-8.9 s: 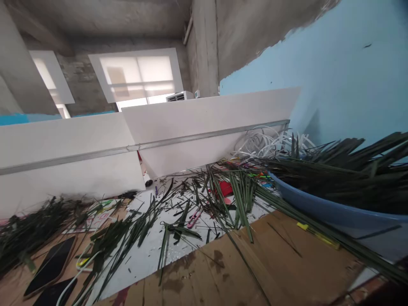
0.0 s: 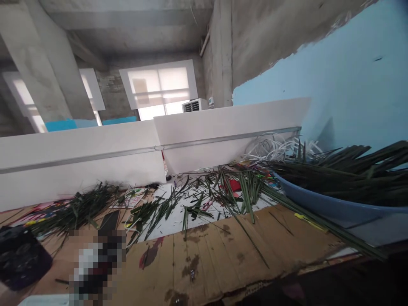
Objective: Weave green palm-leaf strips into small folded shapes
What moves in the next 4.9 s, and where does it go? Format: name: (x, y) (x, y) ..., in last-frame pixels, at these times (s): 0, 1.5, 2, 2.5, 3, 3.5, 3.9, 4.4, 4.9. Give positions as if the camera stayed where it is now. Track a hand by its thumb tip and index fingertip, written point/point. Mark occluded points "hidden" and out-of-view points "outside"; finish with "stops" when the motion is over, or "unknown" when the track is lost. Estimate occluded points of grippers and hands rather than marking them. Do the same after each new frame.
partly woven green palm-leaf piece: (192, 211) (192, 211) (192, 211) (192, 211) (192, 211) (187, 207) (180, 197) (181, 192) (185, 196)

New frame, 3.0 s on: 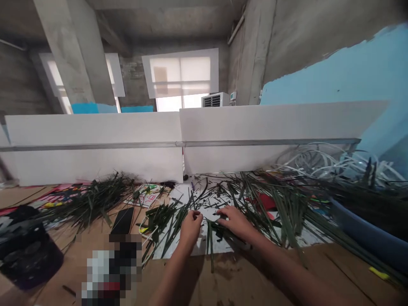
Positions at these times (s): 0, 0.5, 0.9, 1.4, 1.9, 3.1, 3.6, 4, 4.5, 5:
partly woven green palm-leaf piece: (211, 224) (211, 220) (205, 208) (208, 202) (211, 207) (216, 216) stops
left hand: (204, 213)/(202, 216) (211, 216)/(209, 217) (206, 206)/(205, 205) (208, 200)/(205, 197) (202, 209)/(201, 194) (216, 218)/(214, 216) (216, 217)/(214, 219) stops
right hand: (221, 221)/(217, 218) (217, 215)/(218, 219) (219, 209)/(216, 199) (218, 211)/(222, 215) (222, 216)/(224, 221) (219, 213)/(221, 215) (219, 216)/(221, 216) stops

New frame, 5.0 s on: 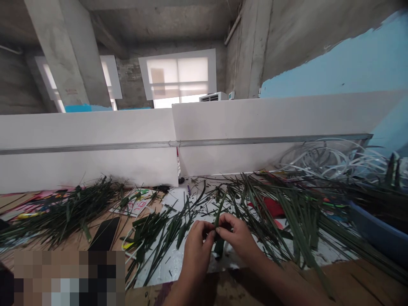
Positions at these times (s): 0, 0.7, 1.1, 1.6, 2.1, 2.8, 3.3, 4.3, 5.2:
partly woven green palm-leaf piece: (215, 230) (224, 230) (227, 229) (215, 226) (215, 229) (216, 227) (216, 228) stops
left hand: (212, 232)/(214, 234) (220, 239)/(223, 243) (223, 242)/(225, 246) (216, 228)/(213, 235) (214, 229)/(211, 235) (216, 225)/(215, 229) (219, 230)/(213, 233) (216, 229)/(211, 231) (212, 232)/(211, 237)
right hand: (219, 229)/(220, 231) (226, 218)/(229, 221) (234, 207)/(237, 210) (216, 223)/(217, 224) (218, 223)/(221, 227) (219, 223)/(222, 224) (223, 227)/(219, 212) (216, 227)/(215, 227) (219, 231)/(219, 232)

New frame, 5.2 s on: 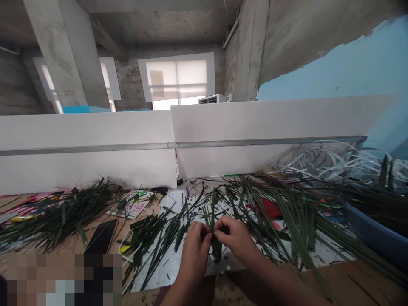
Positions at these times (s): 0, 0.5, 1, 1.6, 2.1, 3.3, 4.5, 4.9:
partly woven green palm-leaf piece: (213, 233) (214, 231) (214, 233) (218, 233) (222, 235) (213, 231) stops
left hand: (210, 234)/(210, 239) (213, 232)/(211, 234) (212, 237)/(211, 237) (215, 245)/(215, 245) (218, 250)/(220, 251) (212, 233)/(208, 238) (211, 231)/(211, 235) (210, 229)/(209, 235)
right hand: (218, 233)/(217, 234) (218, 229)/(218, 231) (218, 232)/(218, 232) (223, 228)/(223, 228) (230, 213)/(231, 213) (214, 227)/(218, 230) (213, 229)/(211, 228) (212, 229)/(216, 229)

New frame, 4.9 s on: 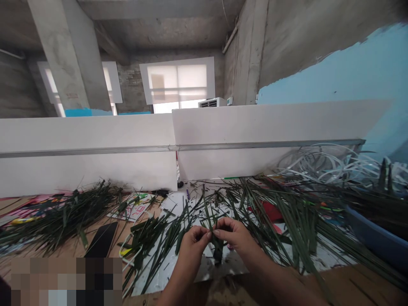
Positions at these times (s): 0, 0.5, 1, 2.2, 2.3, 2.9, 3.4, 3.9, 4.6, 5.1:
partly woven green palm-leaf piece: (212, 233) (214, 231) (215, 226) (210, 224) stops
left hand: (211, 232)/(210, 238) (208, 236)/(205, 226) (213, 231)/(211, 228) (207, 223)/(204, 224) (206, 224)/(203, 224) (209, 225)/(206, 224) stops
right hand: (213, 231)/(217, 231) (218, 218)/(222, 222) (223, 214)/(224, 214) (221, 227)/(223, 234) (221, 227)/(223, 234) (221, 226)/(223, 234) (221, 229)/(224, 237) (221, 230)/(226, 237) (219, 228)/(225, 236) (219, 225)/(224, 234)

